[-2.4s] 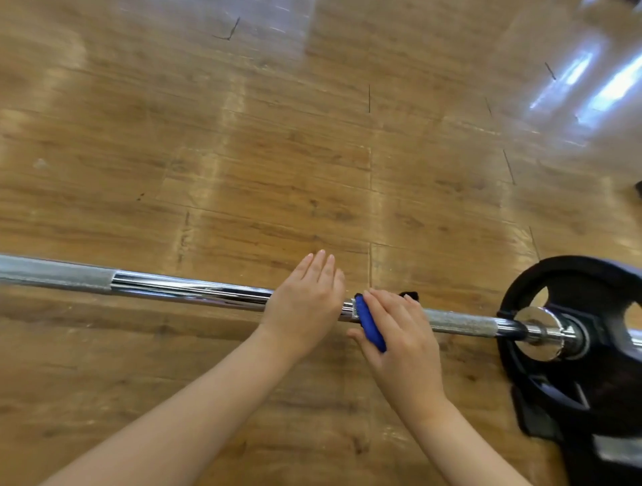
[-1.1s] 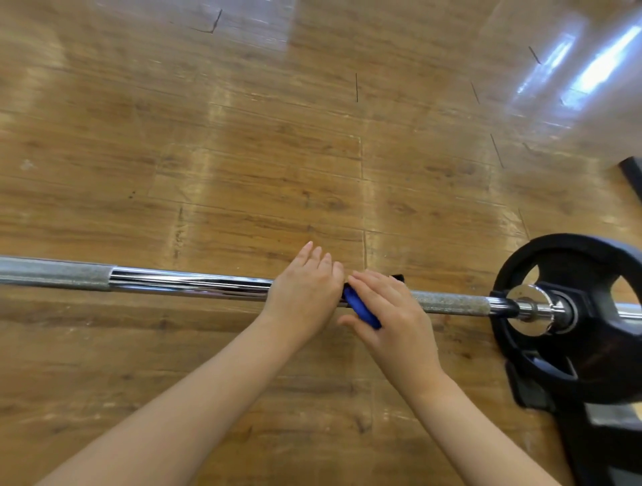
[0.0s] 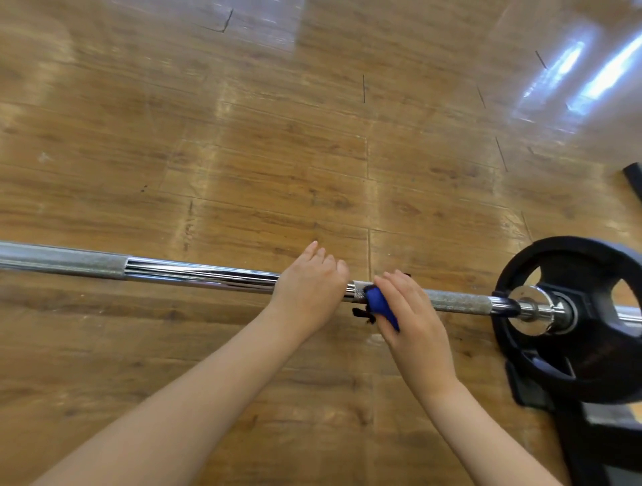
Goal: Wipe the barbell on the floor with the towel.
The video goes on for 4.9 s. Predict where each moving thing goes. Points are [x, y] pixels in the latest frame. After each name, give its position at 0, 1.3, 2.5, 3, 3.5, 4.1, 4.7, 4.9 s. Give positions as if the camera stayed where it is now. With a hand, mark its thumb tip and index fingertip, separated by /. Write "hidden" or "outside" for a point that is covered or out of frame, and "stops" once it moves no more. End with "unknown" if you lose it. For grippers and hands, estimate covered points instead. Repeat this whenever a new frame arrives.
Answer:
blue towel with black trim: [381, 305] [389, 299] [359, 302] [353, 302] [353, 303] [385, 306] [371, 306] [383, 316]
left hand: [327, 278]/[324, 290] [333, 262]/[339, 249] [325, 272]/[335, 251] [332, 268]/[347, 235] [330, 269]/[342, 237] [346, 272]/[353, 260] [354, 268]/[351, 252] [349, 272]/[348, 258]
right hand: [378, 307]/[381, 276] [384, 306]/[379, 263] [370, 306]/[354, 271] [367, 307]/[353, 273] [364, 308]/[352, 274] [392, 320]/[383, 273] [379, 299]/[367, 267] [392, 300]/[376, 279]

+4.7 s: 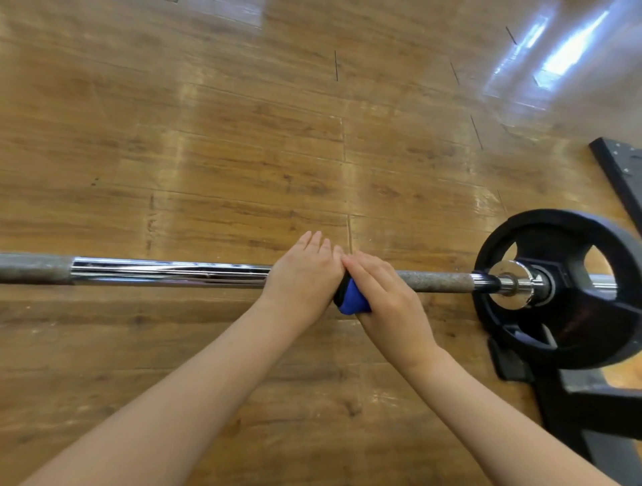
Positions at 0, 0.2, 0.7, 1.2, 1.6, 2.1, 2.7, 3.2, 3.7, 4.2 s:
blue towel with black trim: [353, 296] [366, 305] [354, 299] [350, 298] [403, 304] [402, 302] [395, 274] [378, 278] [378, 288] [371, 285]
left hand: [334, 257]/[330, 240] [328, 261]/[327, 246] [327, 268]/[321, 274] [327, 270]/[323, 260] [324, 265]/[322, 254] [321, 260]/[333, 251] [329, 259]/[341, 240] [329, 259]/[338, 242] [329, 262]/[341, 245] [314, 282]/[321, 282]
right hand: [361, 287]/[347, 255] [375, 288]/[358, 267] [366, 297]/[349, 260] [356, 307]/[347, 260] [408, 311]/[406, 266] [401, 301]/[397, 265] [374, 274]/[378, 241] [362, 300]/[371, 242] [368, 313]/[376, 258] [382, 293]/[362, 261]

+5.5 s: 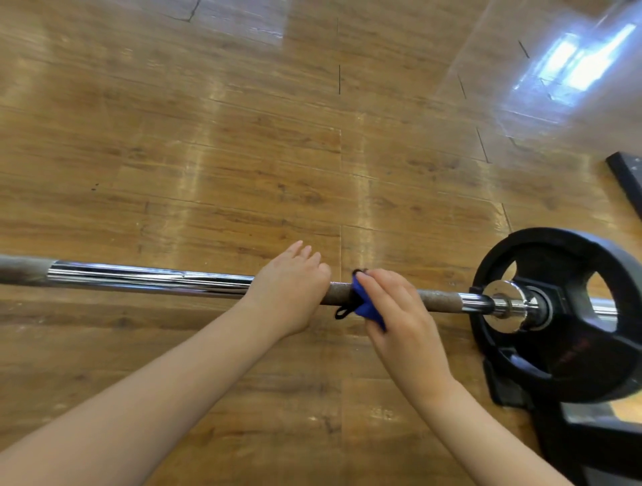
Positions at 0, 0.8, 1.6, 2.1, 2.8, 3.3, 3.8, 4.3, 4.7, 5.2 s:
blue towel with black trim: [367, 303] [355, 308] [345, 299] [334, 298] [350, 303] [353, 305] [344, 307] [366, 297] [408, 307] [377, 306]
left hand: [310, 280]/[325, 256] [315, 277]/[331, 253] [310, 278]/[310, 259] [309, 282]/[323, 263] [308, 274]/[332, 248] [310, 273]/[333, 247] [314, 277]/[334, 251] [309, 278]/[333, 253] [300, 278]/[322, 255] [295, 275]/[311, 282]
right hand: [373, 314]/[365, 274] [369, 311]/[354, 280] [351, 311]/[339, 274] [351, 301]/[335, 269] [366, 308]/[355, 277] [367, 306]/[353, 280] [357, 311]/[342, 281] [376, 314]/[366, 269] [414, 323]/[406, 282] [380, 324]/[384, 280]

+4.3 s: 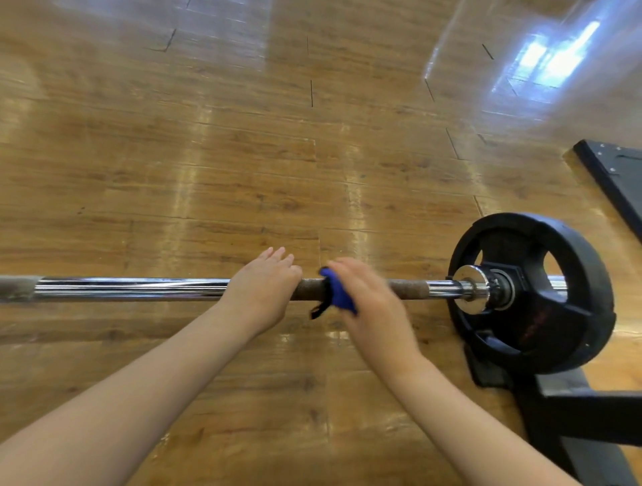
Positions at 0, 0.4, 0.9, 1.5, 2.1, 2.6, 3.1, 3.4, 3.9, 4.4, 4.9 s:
blue towel with black trim: [337, 291] [379, 297] [350, 299] [368, 298] [307, 292] [302, 300] [340, 303] [355, 306] [359, 299] [317, 303] [391, 302]
left hand: [283, 277]/[306, 253] [274, 278]/[295, 256] [270, 275]/[286, 281] [276, 270]/[298, 239] [281, 270]/[293, 251] [279, 273]/[292, 252] [274, 271]/[293, 253] [258, 289]/[269, 288] [268, 273]/[283, 267] [266, 296]/[273, 288] [257, 294]/[268, 292]
right hand: [349, 306]/[335, 264] [387, 313]/[375, 274] [355, 315]/[353, 273] [374, 308]/[364, 270] [319, 299]/[307, 269] [327, 308]/[312, 272] [349, 299]/[343, 273] [369, 306]/[356, 272] [371, 309]/[364, 273] [333, 307]/[316, 274] [401, 318]/[391, 278]

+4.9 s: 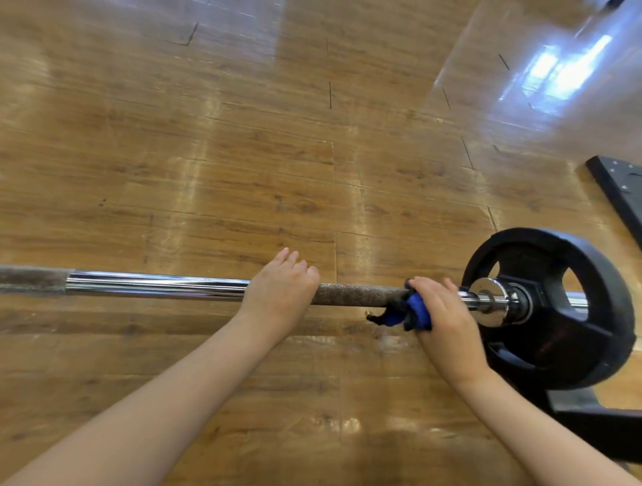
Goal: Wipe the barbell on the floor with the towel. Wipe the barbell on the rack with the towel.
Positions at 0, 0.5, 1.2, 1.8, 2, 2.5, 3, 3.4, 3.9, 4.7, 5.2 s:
blue towel with black trim: [409, 311] [381, 309] [360, 310] [402, 258] [402, 223] [465, 119] outside hidden hidden hidden hidden
left hand: [280, 297]/[289, 295] [294, 275]/[313, 260] [299, 273]/[313, 259] [349, 284]/[350, 204] [374, 273]/[385, 198] [431, 131]/[432, 105] outside unknown
right hand: [418, 326]/[411, 287] [394, 318]/[383, 282] [375, 318]/[359, 282] [412, 263]/[401, 229] [397, 242]/[393, 189] [473, 152]/[470, 38] outside unknown

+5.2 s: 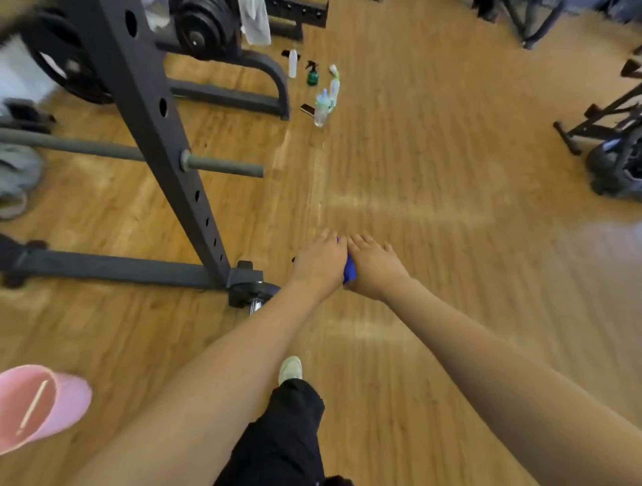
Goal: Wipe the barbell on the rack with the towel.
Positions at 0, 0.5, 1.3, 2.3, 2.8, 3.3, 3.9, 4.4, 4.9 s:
blue towel with black trim: [348, 268] [327, 165] [236, 65] outside outside outside outside outside outside
left hand: [341, 256]/[342, 231] [316, 158]/[314, 140] [224, 62]/[210, 48] outside outside outside outside outside outside
right hand: [340, 280]/[344, 231] [322, 167]/[316, 140] [236, 69]/[212, 49] [112, 2]/outside outside outside outside outside outside

